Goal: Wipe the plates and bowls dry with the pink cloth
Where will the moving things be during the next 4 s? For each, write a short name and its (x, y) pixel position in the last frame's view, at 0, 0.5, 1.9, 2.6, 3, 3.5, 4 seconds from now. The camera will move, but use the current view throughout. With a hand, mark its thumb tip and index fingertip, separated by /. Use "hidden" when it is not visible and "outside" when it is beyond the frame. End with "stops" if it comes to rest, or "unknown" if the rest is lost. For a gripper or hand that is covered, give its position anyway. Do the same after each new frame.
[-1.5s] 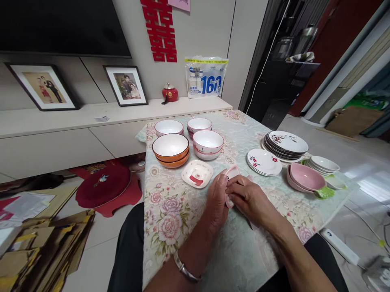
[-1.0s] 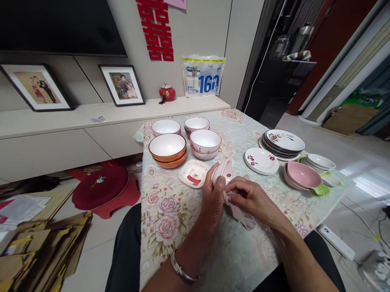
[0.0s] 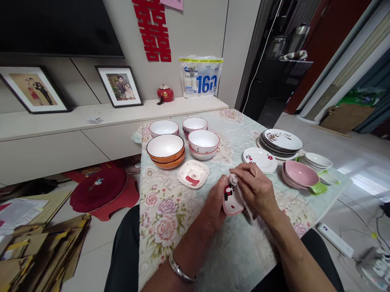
small pink square dish with cartoon print: (231, 197) (232, 180) (231, 196) (231, 197) (232, 186) stops
left hand: (226, 174)/(239, 177) (235, 180)/(233, 175) (229, 197)/(234, 182) (227, 195)/(233, 187) (231, 190)/(230, 174) (227, 197)/(233, 176) (230, 195)/(231, 176)
right hand: (239, 177)/(229, 172) (244, 171)/(242, 171) (234, 179)/(224, 175) (233, 179)/(226, 173) (244, 168)/(239, 167) (237, 173)/(231, 173) (243, 169)/(237, 172)

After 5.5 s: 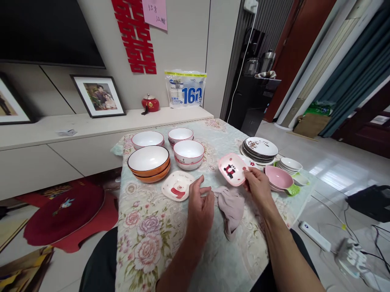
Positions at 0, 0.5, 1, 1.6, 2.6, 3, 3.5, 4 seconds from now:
small pink square dish with cartoon print: (233, 170) (242, 164) (245, 162) stops
small cream square dish with red print: (178, 186) (178, 186) (178, 186) (178, 184) (217, 183) (202, 185) (202, 186) (196, 186)
pink cloth: (230, 208) (230, 208) (230, 208) (230, 208) (230, 208) (222, 213) (212, 191) (201, 189)
left hand: (212, 190)/(203, 177) (205, 192)/(201, 178) (195, 191)/(199, 178) (181, 197)/(189, 196) (211, 191)/(205, 179) (204, 191)/(201, 177) (210, 198)/(204, 176) (208, 200)/(202, 174)
right hand: (242, 171)/(241, 173) (251, 168)/(252, 162) (245, 167)/(247, 165) (240, 169)/(239, 165) (224, 180)/(224, 185) (222, 207)/(215, 193) (226, 183)/(224, 181) (204, 187)/(199, 189)

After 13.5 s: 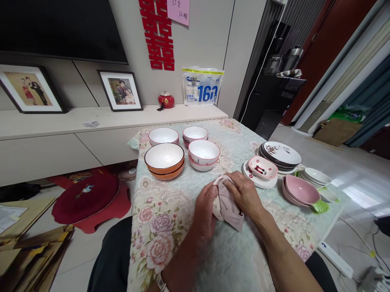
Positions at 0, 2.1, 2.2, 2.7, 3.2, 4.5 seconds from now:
small cream square dish with red print: (218, 197) hidden (212, 188) (213, 185) (225, 189) (223, 193)
pink cloth: (229, 204) (231, 220) (231, 222) (233, 223) (239, 212) (235, 212)
right hand: (225, 181)/(222, 180) (226, 190)/(220, 189) (222, 196)/(217, 197) (217, 209)/(213, 205) (236, 185)/(229, 185) (232, 180)/(228, 178)

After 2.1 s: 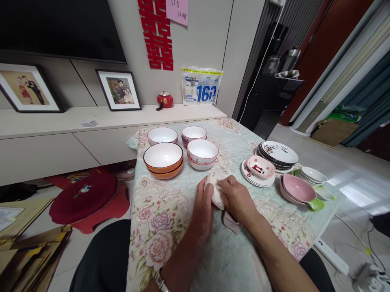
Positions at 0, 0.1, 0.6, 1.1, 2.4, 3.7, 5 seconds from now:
small cream square dish with red print: hidden (211, 187) (212, 183) (224, 188) (222, 191) (223, 189) (212, 189)
pink cloth: (230, 218) (230, 221) (231, 221) (237, 210) (233, 210) (236, 209) (230, 213)
right hand: (225, 189)/(219, 188) (221, 195)/(216, 196) (215, 208)/(212, 204) (234, 184)/(228, 184) (230, 179)/(227, 177) (232, 174)/(229, 175) (221, 186)/(218, 183)

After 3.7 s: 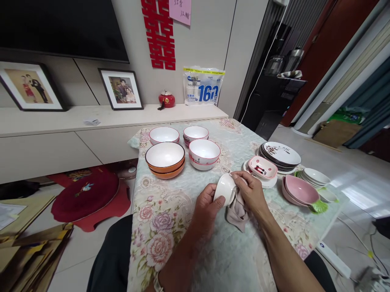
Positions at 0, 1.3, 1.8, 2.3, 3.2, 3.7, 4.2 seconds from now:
small cream square dish with red print: (225, 189) (213, 189) (214, 189) (215, 189) (222, 187) (225, 194) (220, 194)
pink cloth: (237, 210) (231, 214) (230, 214) (230, 214) (236, 212) (239, 216) (233, 220)
left hand: (228, 197)/(226, 190) (211, 186)/(212, 182) unknown
right hand: (234, 175)/(231, 176) (223, 186)/(220, 183) (222, 192)/(217, 191) (223, 189)/(218, 186) (233, 178)/(229, 175) (235, 178)/(229, 178) (225, 189)/(218, 187)

